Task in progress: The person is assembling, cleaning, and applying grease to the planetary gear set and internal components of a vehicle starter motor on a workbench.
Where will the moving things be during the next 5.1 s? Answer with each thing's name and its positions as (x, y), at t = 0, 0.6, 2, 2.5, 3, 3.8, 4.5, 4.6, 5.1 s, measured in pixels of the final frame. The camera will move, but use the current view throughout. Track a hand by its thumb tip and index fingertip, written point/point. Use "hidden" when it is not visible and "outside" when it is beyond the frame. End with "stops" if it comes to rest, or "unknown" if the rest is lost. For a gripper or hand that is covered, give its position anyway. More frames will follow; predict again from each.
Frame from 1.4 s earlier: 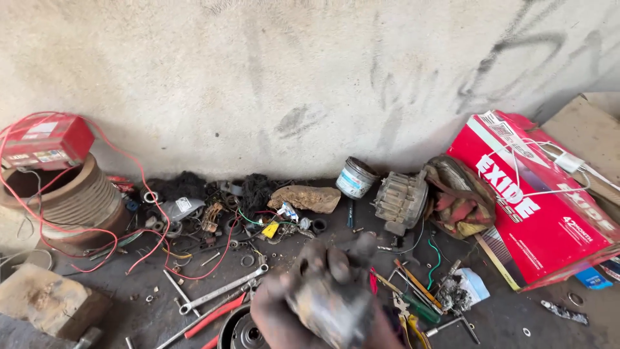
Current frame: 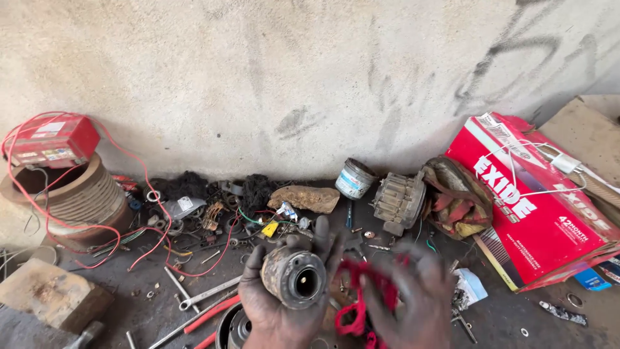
cylindrical metal starter solenoid: (294, 277) (304, 289) (330, 306) (335, 312) (328, 310) (338, 317) (332, 315) (337, 313) (317, 311)
red stringy rag: (366, 302) (360, 278) stops
left hand: (256, 245)/(281, 239) (262, 256)/(293, 250) (323, 278)/(331, 287) (323, 277)/(337, 289) (315, 280)/(330, 288) (323, 292)/(334, 298) (317, 290)/(329, 293) (320, 289)/(330, 295) (292, 287)/(317, 283)
right hand: (362, 293)/(368, 282) (328, 321)/(341, 302) (393, 323)/(389, 300) outside/(342, 330) outside/(331, 335) outside/(328, 331) outside/(326, 334) outside/(326, 330) outside/(324, 341)

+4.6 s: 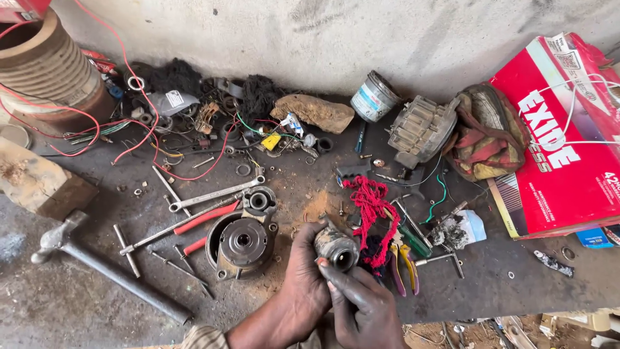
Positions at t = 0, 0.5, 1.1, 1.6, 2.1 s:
cylindrical metal starter solenoid: (336, 249) (315, 246) (316, 250) (312, 254) (352, 253)
left hand: (319, 223)/(331, 230) (289, 217)/(317, 216) (298, 222)/(317, 223) (298, 225)/(317, 222) (369, 256)/(347, 211)
right hand: (336, 288)/(324, 267) (333, 296)/(321, 276) (329, 295)/(319, 276) (399, 255)/(392, 236) (344, 297)/(341, 241)

